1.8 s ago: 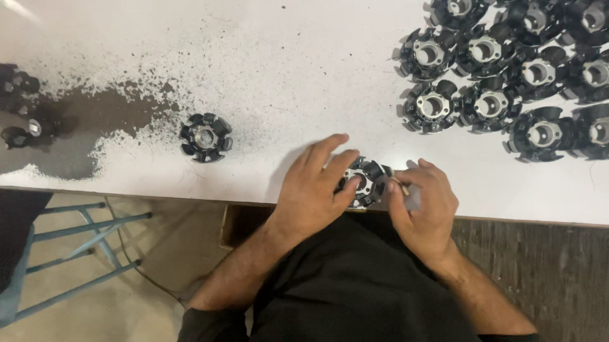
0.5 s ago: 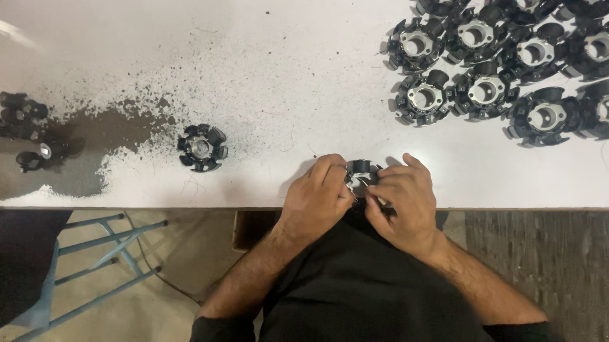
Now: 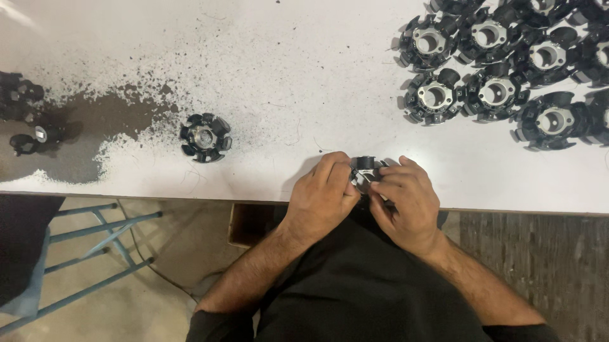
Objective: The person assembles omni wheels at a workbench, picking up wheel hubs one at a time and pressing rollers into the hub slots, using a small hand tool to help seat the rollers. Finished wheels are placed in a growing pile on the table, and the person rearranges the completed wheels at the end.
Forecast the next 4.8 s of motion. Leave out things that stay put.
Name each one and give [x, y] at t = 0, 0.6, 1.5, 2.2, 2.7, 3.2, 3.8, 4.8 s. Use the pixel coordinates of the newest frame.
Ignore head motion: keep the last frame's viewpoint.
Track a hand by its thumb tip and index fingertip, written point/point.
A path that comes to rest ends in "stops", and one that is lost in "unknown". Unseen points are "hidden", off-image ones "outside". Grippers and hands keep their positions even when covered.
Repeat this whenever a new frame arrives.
black wheel hub with metal centre: [365, 179] [450, 156] [488, 148] stops
black wheel hub with metal centre: [206, 138] [206, 138] [348, 179] [351, 174] stops
small cream-handled tool: [377, 190] [475, 166] [386, 187] [382, 188] stops
left hand: [348, 183]/[346, 168] [234, 150]/[178, 120] [332, 184]/[320, 184] [352, 177]/[348, 164] stops
right hand: [368, 190]/[374, 184] [460, 159]/[470, 155] [376, 187]/[381, 179] [371, 186]/[376, 176] [368, 185]/[372, 174] [371, 184]/[376, 176] stops

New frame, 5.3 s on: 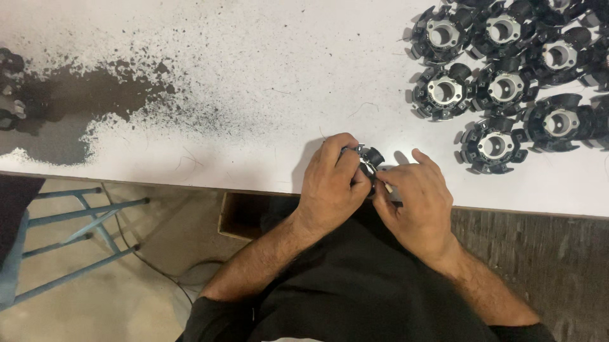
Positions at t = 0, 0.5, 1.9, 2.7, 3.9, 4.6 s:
small cream-handled tool: [386, 185] [400, 183] [384, 176] hidden [373, 186] [371, 185]
left hand: [357, 168]/[356, 161] [341, 160]/[331, 144] [347, 156]/[345, 147] [356, 179]/[358, 168] [348, 170]/[345, 163] [343, 175]/[343, 160]
right hand: [377, 183]/[383, 175] [392, 178]/[399, 169] [377, 175]/[386, 167] [372, 175]/[383, 164] [368, 187]/[376, 180] [366, 185]/[372, 178]

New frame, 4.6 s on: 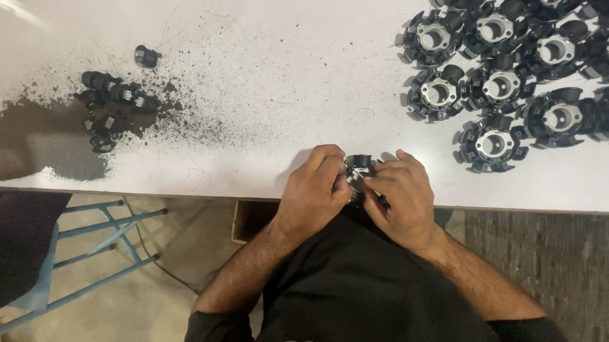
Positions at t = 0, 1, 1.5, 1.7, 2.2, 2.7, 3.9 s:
black wheel hub with metal centre: [493, 144] [493, 152] outside outside outside outside hidden
black wheel hub with metal centre: [355, 179] [384, 135] [444, 91] [491, 108] [596, 133] outside hidden
small cream-handled tool: [373, 187] [403, 160] stops
black wheel hub with metal centre: [438, 93] [438, 93] [443, 97] [485, 116] [593, 141] outside hidden
black wheel hub with metal centre: [560, 118] [560, 118] [560, 118] [560, 118] [560, 140] outside hidden
left hand: [342, 179]/[340, 165] [395, 169]/[393, 107] [456, 122]/[468, 59] [496, 143]/[518, 66] [567, 169]/outside outside [508, 123]/[505, 91]
right hand: [365, 188]/[370, 181] [454, 172]/[495, 152] outside outside outside outside outside

